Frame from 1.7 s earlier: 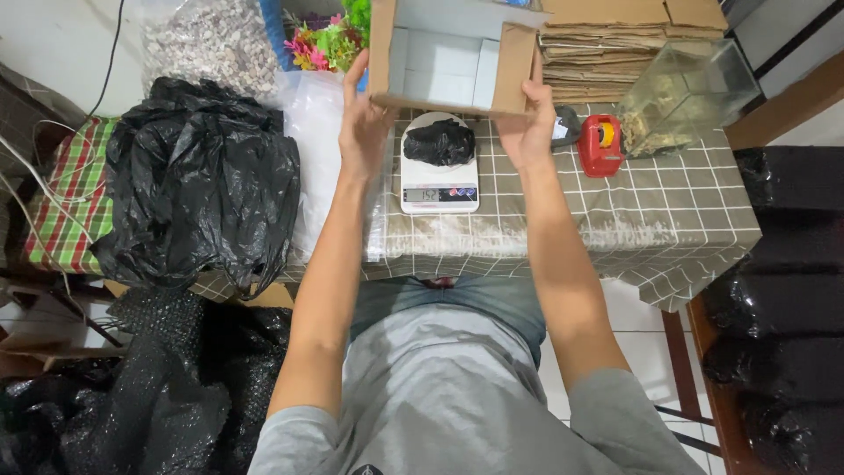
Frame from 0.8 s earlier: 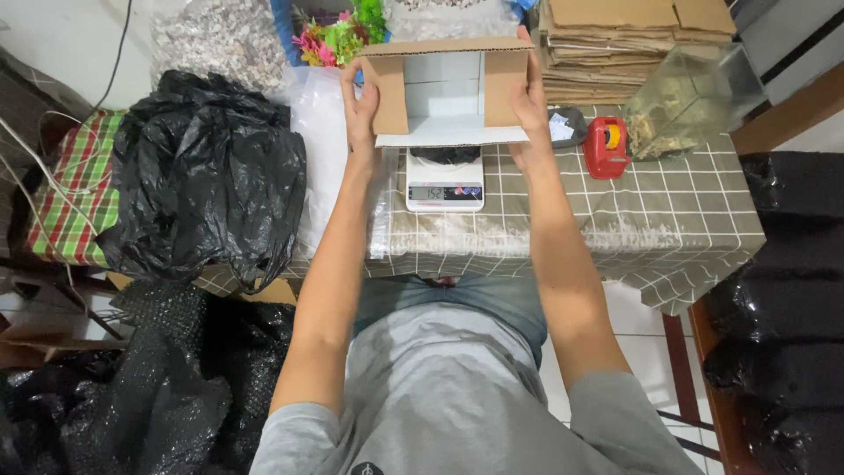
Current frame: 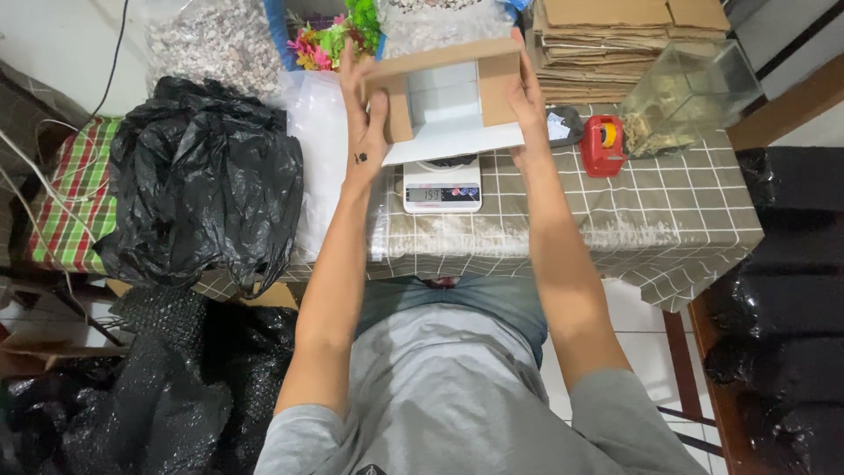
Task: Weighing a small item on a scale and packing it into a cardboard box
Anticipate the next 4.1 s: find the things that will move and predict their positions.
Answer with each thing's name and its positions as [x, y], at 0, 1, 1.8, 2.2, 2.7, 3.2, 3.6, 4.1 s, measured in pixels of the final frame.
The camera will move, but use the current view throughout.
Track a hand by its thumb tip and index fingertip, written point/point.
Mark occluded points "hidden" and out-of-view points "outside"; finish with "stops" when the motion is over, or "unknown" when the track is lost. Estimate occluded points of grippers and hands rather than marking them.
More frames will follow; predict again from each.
brown cardboard box with white interior: [444, 100] [452, 74] [453, 39] [448, 45] [452, 47] [462, 50] [478, 50] [456, 49]
left hand: [380, 93]/[348, 48] [424, 122]/[373, 60] [464, 147]/[428, 75] [452, 133]/[427, 84] [446, 132]/[447, 98] [422, 126]/[432, 110] [434, 129]/[460, 123] [407, 114]/[426, 101]
right hand: [513, 77]/[519, 32] [514, 79]/[536, 34] [500, 87]/[523, 75] [465, 109]/[504, 45] [463, 109]/[490, 58] [465, 120]/[488, 55] [451, 118]/[502, 58] [485, 113]/[511, 44]

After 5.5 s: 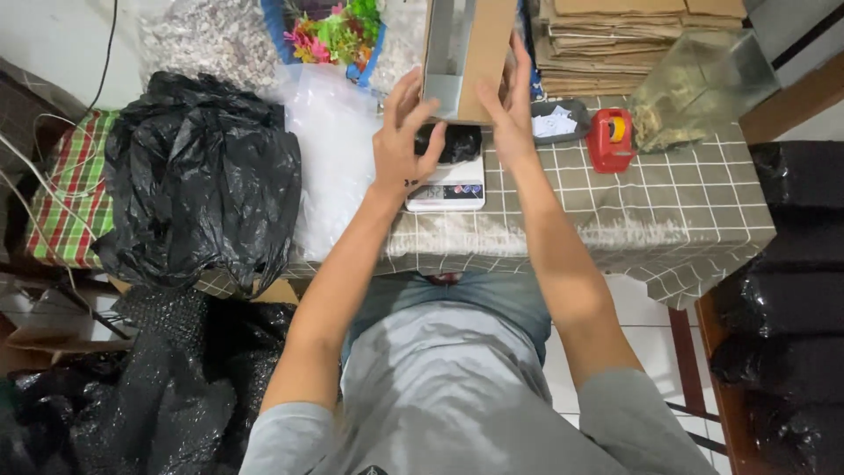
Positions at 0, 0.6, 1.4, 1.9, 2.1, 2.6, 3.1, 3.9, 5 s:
brown cardboard box with white interior: [468, 58] [470, 53] [468, 168] [461, 174] [461, 175] [458, 175] [460, 176] [463, 169] [464, 168]
left hand: [438, 121]/[439, 103] [435, 131]/[427, 80] [476, 163]/[441, 87] [472, 166]/[418, 92] [467, 159]/[443, 93] [456, 153]/[464, 96] [450, 164]/[461, 108] [446, 156]/[465, 111] [450, 167]/[478, 126]
right hand: [481, 82]/[513, 35] [489, 89]/[518, 37] [508, 142]/[558, 59] [470, 117]/[457, 91] [467, 127]/[457, 93] [457, 118]/[456, 102] [469, 127]/[467, 93] [477, 105]/[491, 74] [488, 108]/[494, 111]

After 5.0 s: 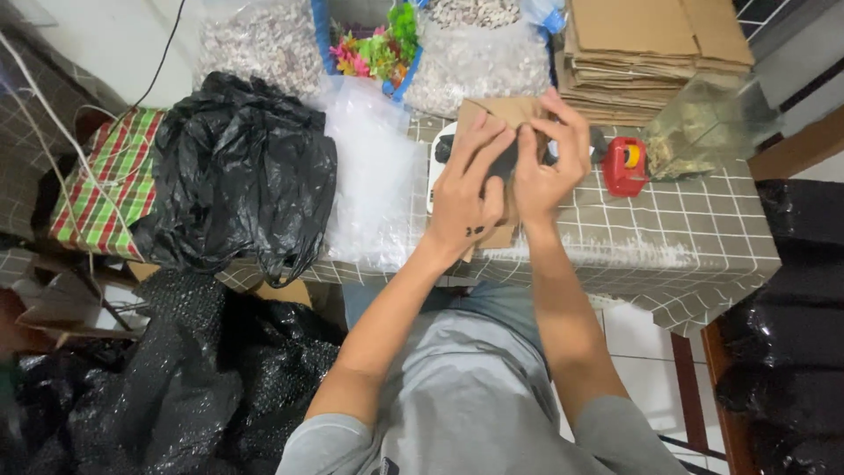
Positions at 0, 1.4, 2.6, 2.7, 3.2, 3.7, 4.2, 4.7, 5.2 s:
brown cardboard box with white interior: [496, 172] [493, 171] [497, 163] [495, 162] [490, 169] [450, 138] [475, 147] [491, 145] [501, 177]
left hand: [482, 170]/[513, 133] [496, 157]/[509, 128] [496, 142]/[510, 121] [488, 145]/[488, 129] [472, 116]/[461, 82] [380, 116]/[352, 100] [418, 161]/[375, 107] [440, 163]/[418, 103] [409, 174]/[409, 133]
right hand: [523, 118]/[529, 121] [513, 124]/[513, 126] [512, 112]/[507, 116] [507, 111]/[504, 117] [485, 136]/[486, 131] [552, 169]/[525, 127] [535, 193]/[579, 109] [566, 150]/[593, 97] [591, 178]/[602, 116]

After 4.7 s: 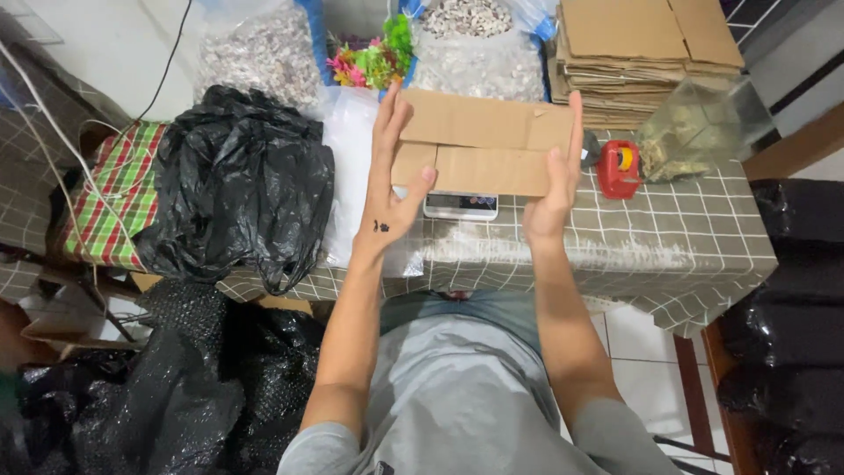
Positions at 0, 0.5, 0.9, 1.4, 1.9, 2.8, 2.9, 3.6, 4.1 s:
brown cardboard box with white interior: [481, 145] [493, 176] [488, 156] [487, 147] [458, 155] [493, 153] [494, 158] [475, 163] [470, 151]
left hand: [431, 163]/[408, 105] [402, 175]/[402, 136] [408, 153]/[398, 117] [402, 152]/[391, 113] [400, 166]/[369, 113] [432, 179]/[438, 182] [431, 191]/[452, 196] [435, 163]/[413, 129] [397, 162]/[398, 102]
right hand: [556, 148]/[581, 96] [580, 175]/[589, 114] [572, 149]/[578, 103] [572, 144]/[575, 101] [558, 170]/[553, 103] [556, 145]/[527, 126] [537, 150]/[533, 119] [500, 173]/[527, 132] [564, 145]/[600, 114]

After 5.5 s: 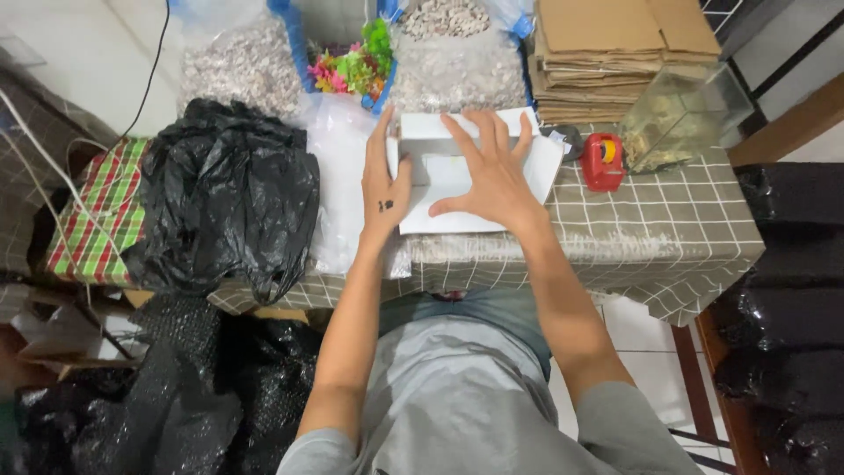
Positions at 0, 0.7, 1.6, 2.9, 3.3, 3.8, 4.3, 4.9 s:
brown cardboard box with white interior: [472, 172] [370, 112] [438, 152] [436, 149] [443, 148] [433, 142] [439, 145] [452, 134]
small item wrapped in black plastic: hidden [449, 154] [475, 142] [425, 151] [418, 150] [434, 141] stops
left hand: [406, 155]/[391, 105] [315, 123]/[299, 120] [364, 140]/[343, 108] [365, 139]/[346, 105] [373, 141]/[354, 105] [360, 134]/[347, 106] [367, 138]/[361, 108] [382, 113]/[377, 88]
right hand: [425, 222]/[444, 120] [452, 135]/[463, 125] [467, 153]/[478, 123] [412, 163]/[431, 132] [397, 165]/[409, 124] [512, 132]/[501, 120] [530, 144]/[533, 132] [587, 104]/[582, 98]

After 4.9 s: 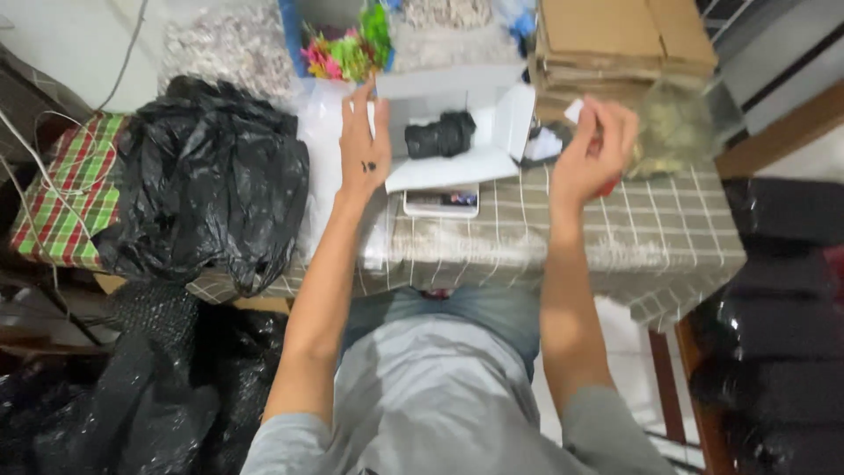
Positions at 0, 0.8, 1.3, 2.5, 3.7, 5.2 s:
brown cardboard box with white interior: [451, 129] [451, 139] stops
small item wrapped in black plastic: [439, 136] [439, 136] [434, 142] [422, 145] [437, 142] [437, 142]
small white paper label: [575, 111] [443, 121] hidden hidden [454, 143] [436, 157]
left hand: [381, 104]/[376, 78] [381, 113]/[385, 110] [382, 117]/[387, 106] stops
right hand: [590, 108]/[585, 101] [456, 127]/[441, 117] [423, 157]/[434, 123] [413, 136]/[404, 127] [463, 138]/[464, 136] [521, 134]/[513, 134]

